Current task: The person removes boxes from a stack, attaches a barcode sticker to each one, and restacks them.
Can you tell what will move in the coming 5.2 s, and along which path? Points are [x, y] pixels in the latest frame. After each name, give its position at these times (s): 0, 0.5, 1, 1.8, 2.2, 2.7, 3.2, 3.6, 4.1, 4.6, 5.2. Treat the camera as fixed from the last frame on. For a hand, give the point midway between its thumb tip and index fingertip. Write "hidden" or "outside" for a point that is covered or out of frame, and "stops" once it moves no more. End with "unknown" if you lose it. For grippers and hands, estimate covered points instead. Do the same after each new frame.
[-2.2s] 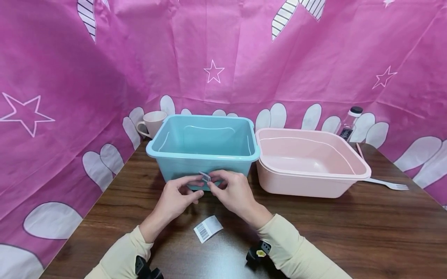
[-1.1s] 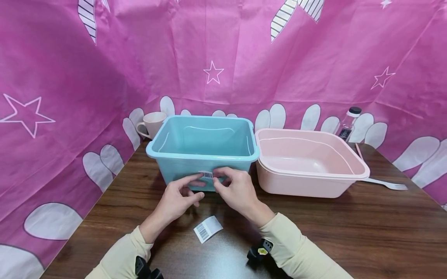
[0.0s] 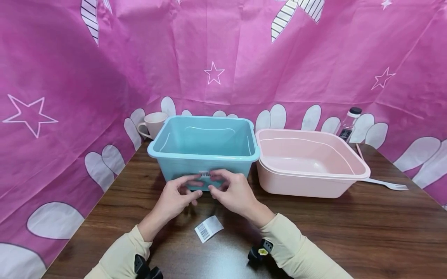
barcode sticker: [203, 232] [203, 232] [203, 232] [203, 232] [203, 232] [203, 232] [205, 234] [209, 237] [211, 230] [214, 222] [233, 213]
white sticker backing paper: [211, 228] [211, 228] [211, 228] [211, 228] [211, 228] [211, 228] [213, 228] [216, 231] [215, 222] [217, 213] [231, 206]
left hand: [205, 186] [205, 186] [206, 185] [201, 180] [200, 181] [201, 199] [210, 226] [215, 229] [218, 223] [221, 212] [233, 201]
right hand: [212, 183] [214, 182] [214, 183] [215, 182] [216, 182] [220, 198] [232, 220] [229, 235] [228, 229] [232, 217] [242, 213]

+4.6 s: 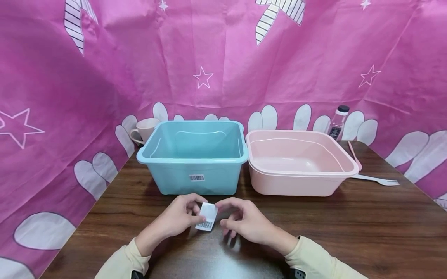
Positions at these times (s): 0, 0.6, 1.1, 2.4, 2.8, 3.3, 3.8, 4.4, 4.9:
barcode sticker: [204, 225] [223, 214] [227, 216] [227, 216] [227, 214] [227, 213] [228, 213] [230, 209] [234, 206]
white sticker backing paper: [207, 215] [221, 207] [226, 211] [226, 211] [226, 213] [227, 217] stops
left hand: [211, 215] [223, 203] [231, 216] stops
right hand: [221, 219] [231, 214] [237, 215] [235, 218] [236, 217] [236, 217] [238, 215] [240, 211] [243, 209]

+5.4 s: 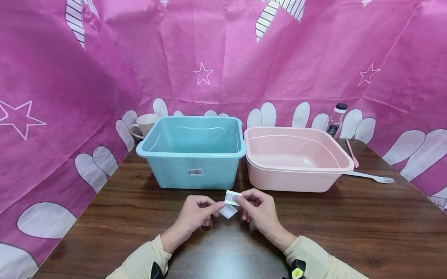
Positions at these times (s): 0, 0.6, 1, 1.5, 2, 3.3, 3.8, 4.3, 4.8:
barcode sticker: [233, 198] [236, 196] [251, 195] [260, 198] [275, 192] [294, 185] [296, 183] stops
white sticker backing paper: [228, 211] [226, 208] [228, 210] [232, 220] [236, 221] stops
left hand: [227, 210] [227, 209] [229, 210] [239, 216] [241, 206] [293, 190] [295, 191] [299, 191] [300, 191]
right hand: [241, 201] [246, 199] [261, 199] [271, 202] [286, 198] [306, 189] stops

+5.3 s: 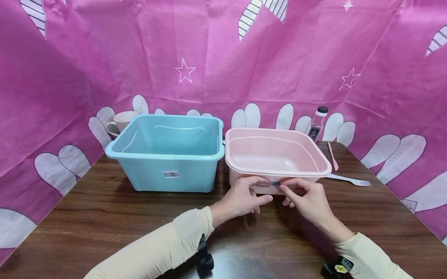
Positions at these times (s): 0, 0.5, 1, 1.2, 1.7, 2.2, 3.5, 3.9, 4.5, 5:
left hand: [277, 194] [276, 193] [278, 192] [279, 194] [274, 194] [265, 195] [257, 157] [261, 152] [258, 155] [258, 160]
right hand: [286, 189] [285, 189] [286, 188] [287, 189] [289, 189] [283, 194] [320, 116] [326, 119] [327, 127] [328, 129]

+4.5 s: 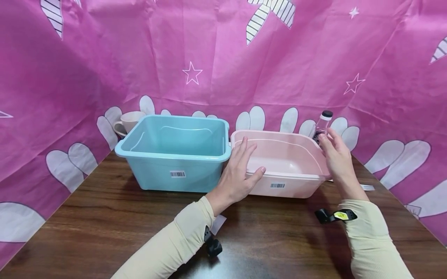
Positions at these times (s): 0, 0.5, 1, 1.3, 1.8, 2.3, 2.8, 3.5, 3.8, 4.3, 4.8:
pink plastic tub: [281, 164] [281, 164] [281, 165] [282, 165] [298, 164] [324, 160] [286, 139] [201, 113] [184, 110] [170, 115] [171, 125]
barcode sticker: [278, 185] [278, 185] [278, 186] [279, 186] [294, 187] [317, 186] [278, 169] [194, 143] [176, 138] [162, 140] [164, 146]
left hand: [265, 157] [265, 161] [265, 161] [265, 162] [277, 167] [286, 169] [248, 134] [143, 90] [118, 88] [102, 92] [113, 101]
right hand: [333, 130] [333, 132] [334, 136] [336, 135] [359, 127] unknown

